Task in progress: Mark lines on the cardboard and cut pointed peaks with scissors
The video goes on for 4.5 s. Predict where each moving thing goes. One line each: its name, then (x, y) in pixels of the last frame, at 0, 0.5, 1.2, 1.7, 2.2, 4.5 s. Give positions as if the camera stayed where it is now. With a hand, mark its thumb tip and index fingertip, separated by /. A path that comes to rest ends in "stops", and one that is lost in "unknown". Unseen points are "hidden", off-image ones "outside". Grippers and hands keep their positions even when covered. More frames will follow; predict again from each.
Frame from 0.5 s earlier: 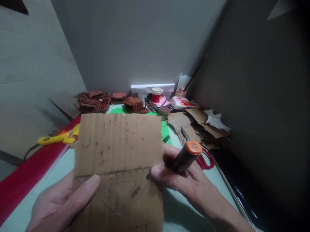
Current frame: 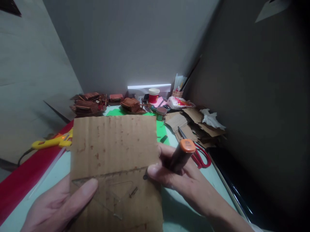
stained rectangular cardboard sheet: (115, 173) (123, 170) (119, 172) (120, 171) (119, 172) (139, 155)
clear plastic triangle ruler: (117, 189) (122, 186) (119, 190) (119, 188) (119, 189) (131, 209)
black marker with orange end: (181, 156) (183, 152) (178, 151) (176, 153) (174, 152) (146, 197)
right hand: (145, 167)/(161, 172) (147, 163)/(158, 165) (146, 167)/(153, 168) (146, 166)/(152, 167) (146, 167)/(154, 165) unknown

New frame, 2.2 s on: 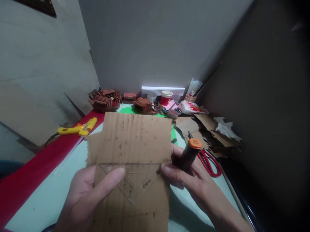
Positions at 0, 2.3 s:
stained rectangular cardboard sheet: (135, 165) (154, 152)
clear plastic triangle ruler: (134, 180) (145, 200)
black marker with orange end: (188, 155) (171, 187)
left hand: (130, 173)/(131, 166) (151, 188)/(135, 201)
right hand: (160, 164)/(166, 164) (150, 198)/(148, 180)

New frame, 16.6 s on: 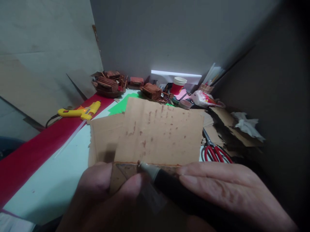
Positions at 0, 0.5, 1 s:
stained rectangular cardboard sheet: hidden (159, 153) (151, 155)
clear plastic triangle ruler: hidden (155, 190) (148, 177)

